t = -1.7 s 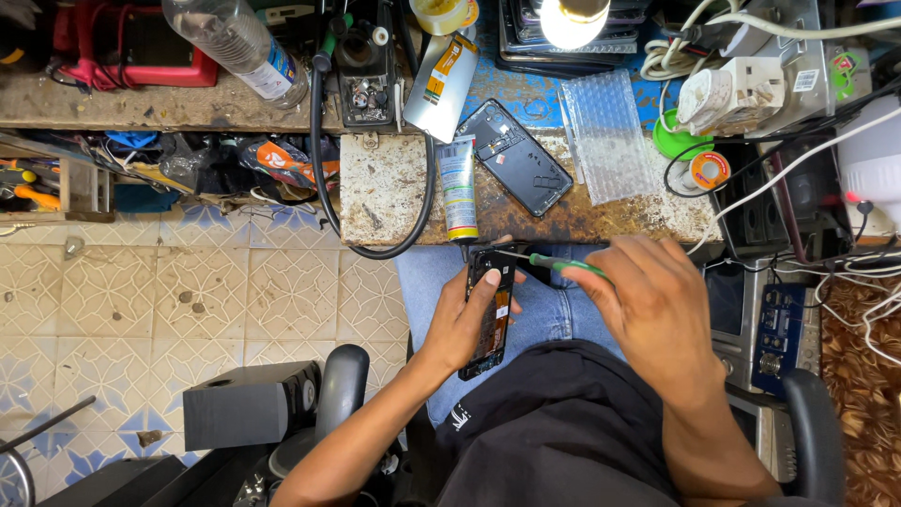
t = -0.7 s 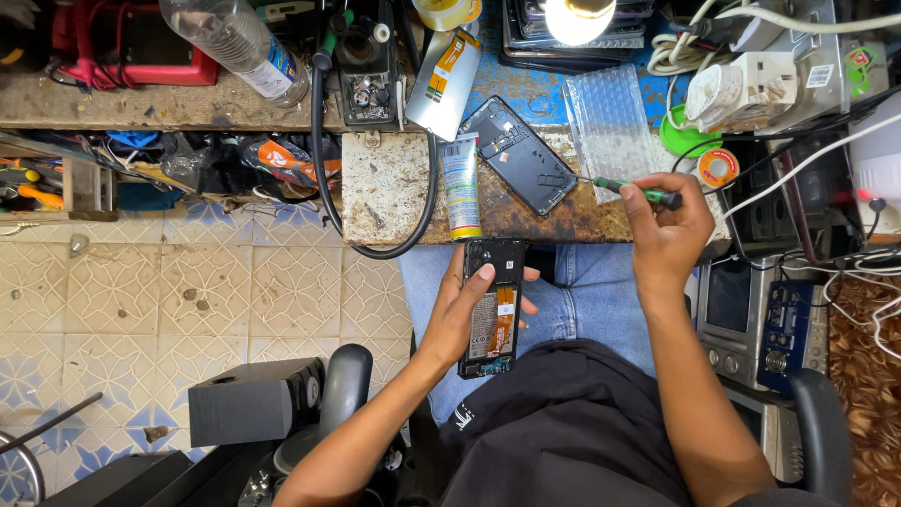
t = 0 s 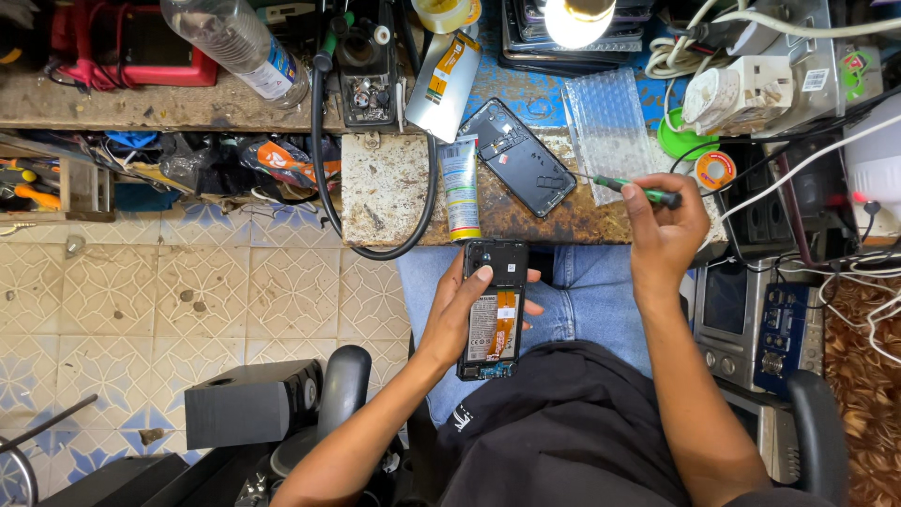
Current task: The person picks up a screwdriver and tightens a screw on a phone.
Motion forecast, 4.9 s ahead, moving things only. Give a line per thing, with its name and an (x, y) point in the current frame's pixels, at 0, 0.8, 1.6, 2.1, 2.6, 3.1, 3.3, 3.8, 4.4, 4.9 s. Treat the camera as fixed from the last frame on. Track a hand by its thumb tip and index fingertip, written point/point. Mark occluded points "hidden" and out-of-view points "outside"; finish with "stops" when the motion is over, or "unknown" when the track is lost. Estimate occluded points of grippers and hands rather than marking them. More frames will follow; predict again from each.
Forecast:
opened black phone with exposed battery: (491, 310) (488, 321) (488, 320) (476, 304) (472, 302) (475, 301) (477, 303) (478, 305) (481, 305) (485, 307)
green-handled screwdriver: (625, 187) (558, 281) (555, 281) (585, 268) (581, 267) (584, 274) (577, 279) (581, 284) (582, 284) (575, 290)
left hand: (489, 274)/(513, 260) (491, 283)/(518, 246) (492, 281)/(519, 244) (474, 285)/(508, 246) (456, 269)/(508, 227) (458, 268)/(510, 231) (462, 274)/(514, 233) (467, 275)/(517, 234) (474, 281)/(520, 236) (489, 292)/(519, 241)
right hand: (629, 182)/(642, 183) (575, 290)/(582, 287) (572, 288)/(575, 286) (602, 281)/(613, 277) (599, 273)/(605, 275) (597, 279)/(602, 281) (588, 286)/(592, 286) (592, 288)/(593, 289) (591, 290)/(591, 290) (579, 297)/(574, 297)

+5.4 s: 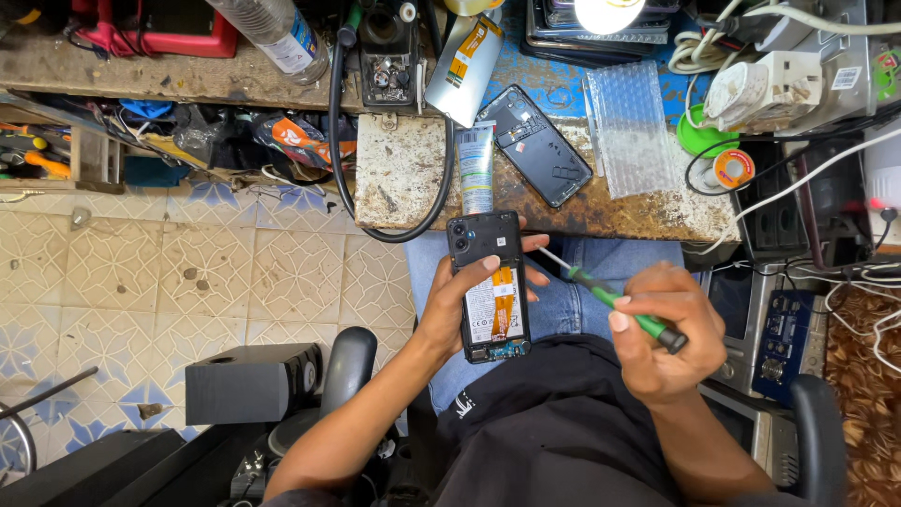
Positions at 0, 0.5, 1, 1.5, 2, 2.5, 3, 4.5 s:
green-handled screwdriver: (608, 296) (594, 296) (568, 283) (576, 264) (571, 260) (578, 263) (581, 262) (617, 157)
left hand: (496, 265)/(524, 220) (501, 268)/(530, 228) (502, 261)/(525, 240) (498, 253)/(524, 249) (494, 252)/(522, 241) (497, 252)/(522, 250) (503, 254)/(528, 254) (504, 249)/(536, 244)
right hand: (617, 306)/(614, 304) (604, 303)/(601, 304) (578, 296)/(577, 283) (583, 275)/(593, 261) (582, 267)/(598, 274) (579, 271)/(587, 258) (582, 263)/(606, 269) (616, 153)/(632, 146)

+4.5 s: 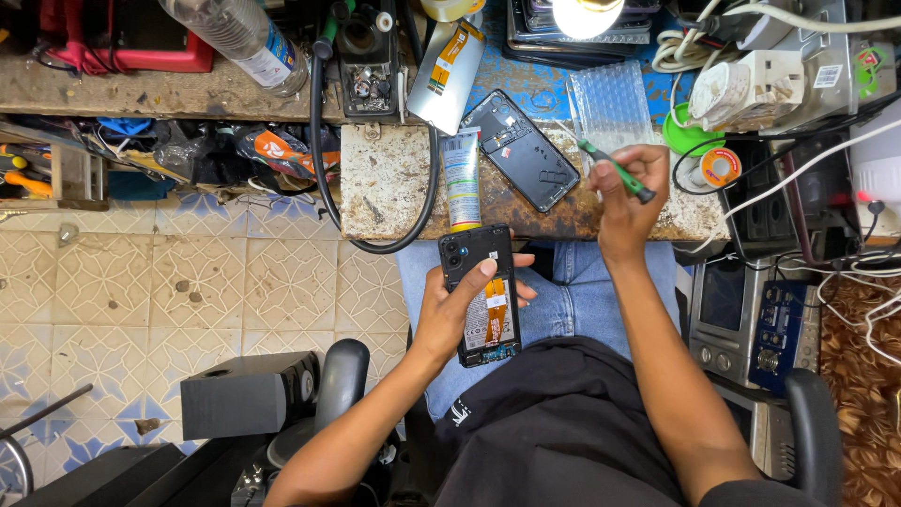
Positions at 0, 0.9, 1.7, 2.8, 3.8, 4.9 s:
green-handled screwdriver: (605, 162) (595, 173) (590, 183) (618, 216) (542, 256) (558, 268)
left hand: (494, 263)/(526, 256) (492, 261)/(523, 256) (490, 262)/(524, 257) (489, 260)/(524, 254) (490, 279)/(522, 273) (477, 270)/(523, 268)
right hand: (604, 158)/(620, 150) (598, 184)/(588, 143) (598, 171)/(590, 173) (650, 198)/(631, 201) (560, 242)/(561, 242) (574, 265)/(585, 261)

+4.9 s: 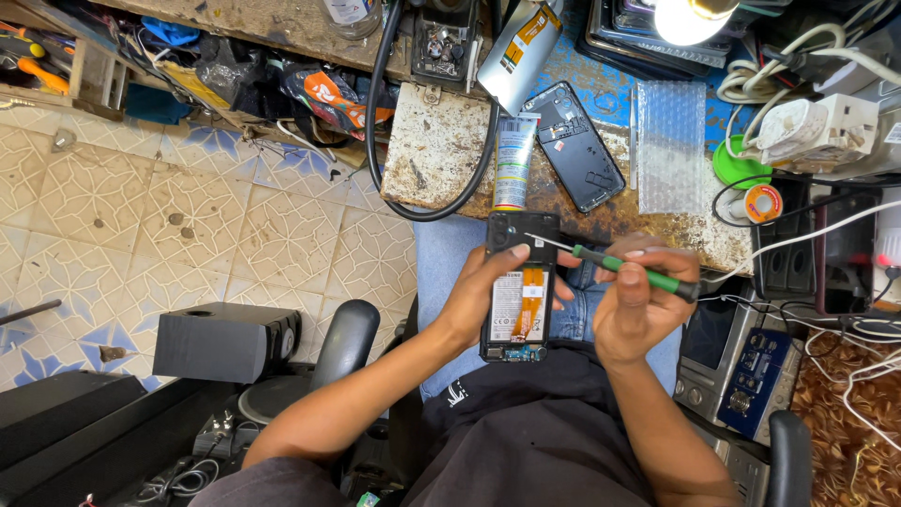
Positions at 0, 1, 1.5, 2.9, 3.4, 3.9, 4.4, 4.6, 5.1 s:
green-handled screwdriver: (611, 262) (633, 270) (649, 270) (650, 275) (649, 271) (687, 286) (594, 306) (596, 305) (596, 285)
left hand: (531, 247)/(574, 256) (507, 242)/(561, 210) (514, 251)/(568, 220) (523, 253)/(571, 223) (525, 254)/(571, 221) (535, 249)/(574, 249) (541, 258)/(575, 245) (541, 260)/(573, 246) (530, 251)/(543, 204)
right hand: (630, 261)/(639, 261) (647, 265)/(651, 272) (670, 267)/(673, 270) (669, 268)/(670, 274) (663, 263)/(672, 269) (709, 296)/(738, 289) (586, 308)/(623, 317) (588, 306)/(623, 314) (593, 289)/(622, 285)

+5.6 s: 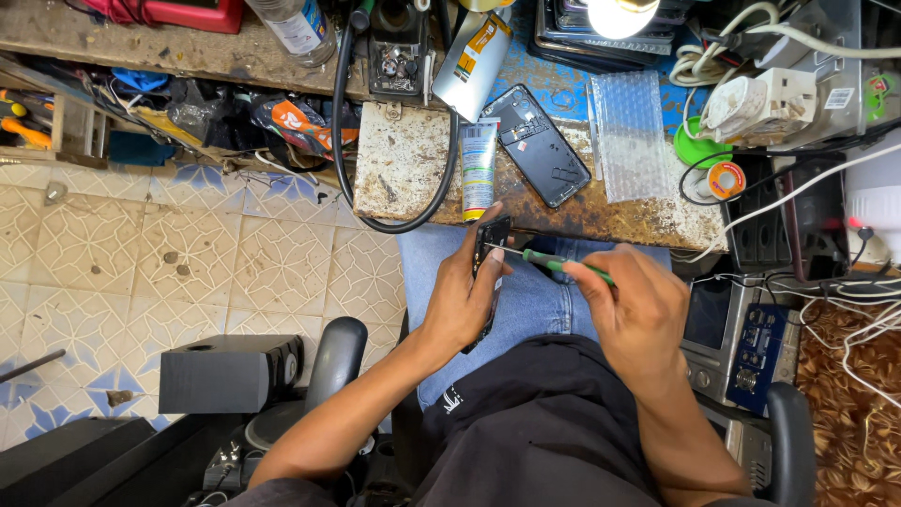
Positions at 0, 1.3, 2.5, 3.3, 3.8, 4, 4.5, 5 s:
green-handled screwdriver: (558, 265) (556, 265) (560, 259) (658, 187) (596, 143) (578, 146) (588, 147) (612, 165)
left hand: (492, 254)/(494, 203) (494, 256)/(503, 211) (500, 260)/(511, 214) (513, 253)/(519, 222) (513, 260)/(524, 226) stops
right hand: (567, 263)/(580, 268) (566, 273)/(579, 265) (578, 265)/(591, 263) (694, 184)/(675, 183) (578, 171)/(569, 136) (566, 168)/(555, 141) (570, 169)/(563, 138) (618, 166)/(610, 151)

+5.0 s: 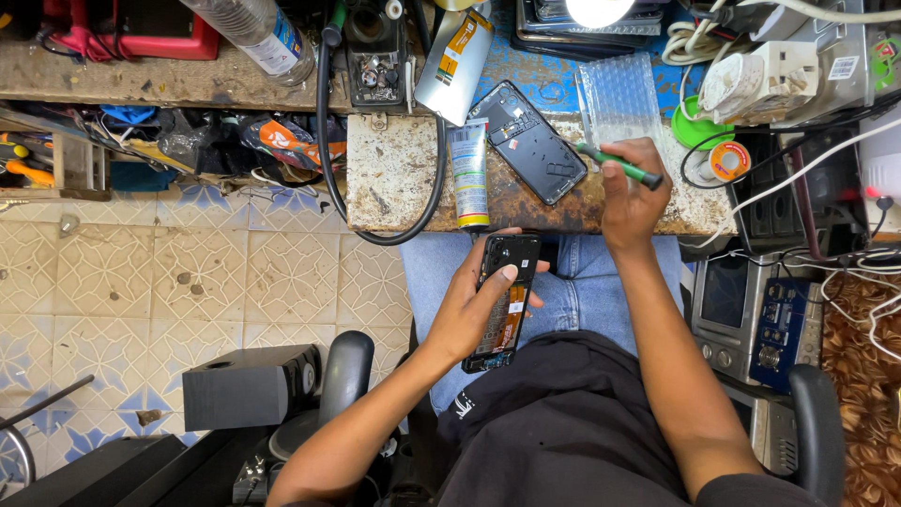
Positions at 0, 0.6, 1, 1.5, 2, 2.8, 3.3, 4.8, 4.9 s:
green-handled screwdriver: (608, 161) (593, 157) (598, 156) (606, 160) (587, 258) (570, 256) (568, 252) (566, 243) (566, 243)
left hand: (510, 273)/(522, 234) (508, 270)/(533, 249) (510, 272)/(536, 261) (496, 266)/(528, 258) (491, 260)/(533, 254) (495, 266)/(532, 265) stops
right hand: (614, 162)/(605, 146) (594, 154)/(596, 146) (599, 149)/(601, 144) (612, 154)/(611, 145) (608, 269)/(601, 252) (593, 259)/(592, 245) (590, 255)/(591, 241) (595, 240)/(583, 232) (595, 239)/(582, 231)

